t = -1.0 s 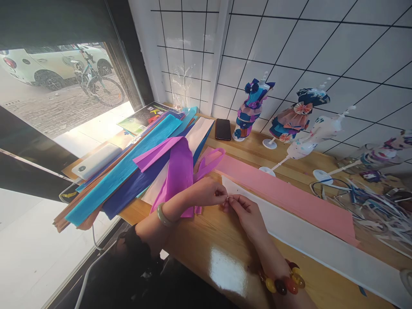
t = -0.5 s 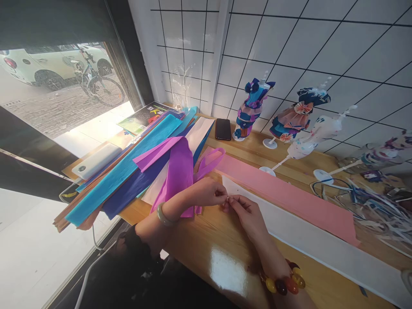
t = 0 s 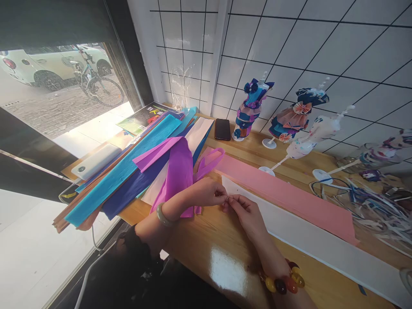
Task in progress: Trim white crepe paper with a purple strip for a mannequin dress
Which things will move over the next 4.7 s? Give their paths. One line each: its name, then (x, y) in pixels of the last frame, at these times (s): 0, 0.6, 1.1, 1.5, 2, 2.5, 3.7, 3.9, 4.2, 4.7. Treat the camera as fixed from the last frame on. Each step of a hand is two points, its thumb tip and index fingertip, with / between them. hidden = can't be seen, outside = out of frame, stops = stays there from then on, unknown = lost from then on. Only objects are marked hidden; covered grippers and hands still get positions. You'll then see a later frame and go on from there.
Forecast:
thin white tape backing strip: hidden hidden hidden hidden hidden hidden hidden hidden (226, 198) (219, 203)
left hand: (226, 198)/(222, 206) (225, 198)/(222, 205) (226, 199)/(223, 207) (225, 200)/(226, 206) (225, 199)/(224, 205) (226, 198)/(222, 205) (225, 197)/(221, 206) (223, 198)/(220, 206) (219, 195)/(214, 200) (207, 196)/(203, 201)
right hand: (229, 198)/(225, 204) (228, 198)/(223, 204) (228, 197)/(224, 204) (229, 197)/(224, 202) (228, 198)/(224, 203) (228, 199)/(224, 204) (228, 198)/(226, 203) (228, 199)/(225, 203) (228, 198)/(226, 204) (222, 203)/(219, 208)

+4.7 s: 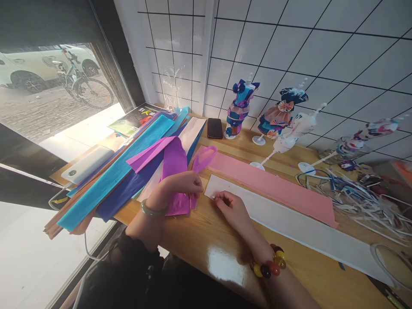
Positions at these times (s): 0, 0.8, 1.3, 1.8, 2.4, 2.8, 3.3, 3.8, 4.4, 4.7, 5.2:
thin white tape backing strip: (213, 198) (217, 205) (274, 226) (275, 227) (277, 229) (270, 216) (256, 205) (304, 223) (328, 281) (335, 282) (328, 287)
left hand: (202, 192)/(199, 198) (208, 198)/(197, 195) (206, 198)/(198, 196) (210, 201)/(207, 199) (209, 193)/(198, 194) (204, 195)/(196, 193) (204, 195)/(196, 192) (203, 195)/(194, 191) (203, 195)/(194, 191) (207, 196)/(197, 192) (207, 197)/(196, 192)
right hand: (216, 199)/(214, 203) (229, 205)/(228, 210) (305, 238)/(299, 239) unknown

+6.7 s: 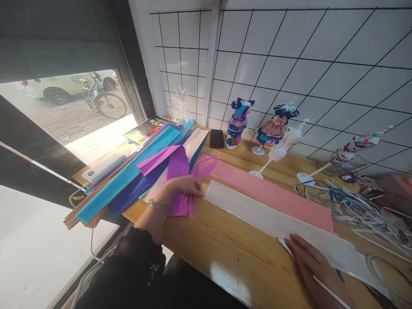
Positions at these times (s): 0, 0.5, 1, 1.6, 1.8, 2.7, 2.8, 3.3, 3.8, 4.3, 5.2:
narrow purple crepe paper strip: (205, 167) (206, 166) (206, 165) (214, 184) (211, 187) (277, 251) (275, 249) (286, 260) (291, 270) (290, 263) (282, 256)
thin white tape backing strip: (319, 282) (314, 263) (289, 247) stops
left hand: (204, 198)/(198, 197) (200, 179)/(198, 178) (202, 180)/(197, 181) (211, 214)/(220, 211) (206, 213)/(217, 213) (219, 215)/(219, 214) (221, 216)/(220, 216) (224, 222)/(222, 223) (208, 205)/(206, 206) (208, 198)/(206, 198) (205, 203)/(199, 204)
right hand: (297, 258)/(285, 241) (327, 267)/(317, 264) (314, 273)/(293, 281) (219, 222)/(219, 191) (213, 228)/(210, 205) unknown

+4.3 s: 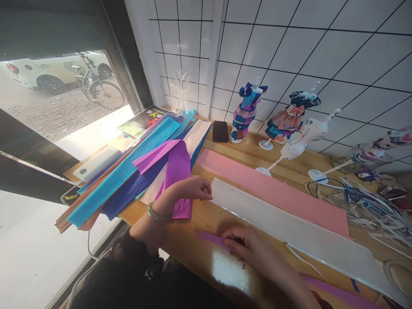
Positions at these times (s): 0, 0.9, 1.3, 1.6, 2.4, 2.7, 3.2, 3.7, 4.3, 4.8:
narrow purple crepe paper strip: (308, 282) (297, 271) (291, 264) (292, 264) (298, 262) (300, 263) (300, 261) (304, 261) stops
left hand: (211, 200)/(209, 199) (208, 205)/(201, 206) (206, 204)/(199, 203) stops
right hand: (225, 237)/(227, 251) (229, 214)/(224, 219) (231, 215)/(225, 214) (233, 217)/(231, 218) (242, 219)/(242, 219) (243, 218)/(242, 221) (245, 218)/(240, 219) (245, 218)/(245, 225) (246, 218)/(247, 228) (246, 217)/(248, 227)

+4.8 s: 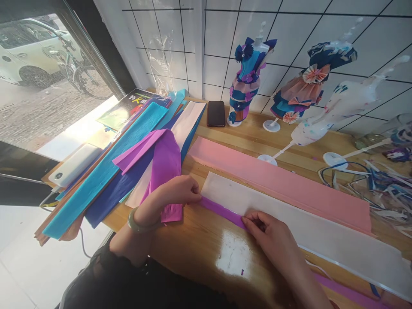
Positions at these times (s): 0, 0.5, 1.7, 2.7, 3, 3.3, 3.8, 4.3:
narrow purple crepe paper strip: (317, 277) (317, 277) (320, 280) (330, 290) (331, 289) (338, 301) stops
left hand: (199, 198)/(191, 201) (199, 198)/(191, 201) (200, 199)/(191, 195) (200, 199)/(192, 196) (200, 199)/(192, 196) (199, 199)/(192, 196) (222, 196)/(221, 192) (240, 214)/(242, 217)

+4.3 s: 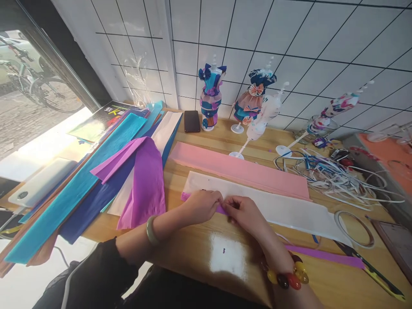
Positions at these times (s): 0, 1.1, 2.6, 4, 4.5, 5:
narrow purple crepe paper strip: (288, 248) (261, 230) (250, 262) (231, 250) (257, 229) (258, 220)
right hand: (223, 204)/(226, 213) (240, 194)/(235, 196) (254, 241)/(250, 245) (227, 255)/(230, 254) (260, 227)/(255, 229) (265, 218)/(260, 220)

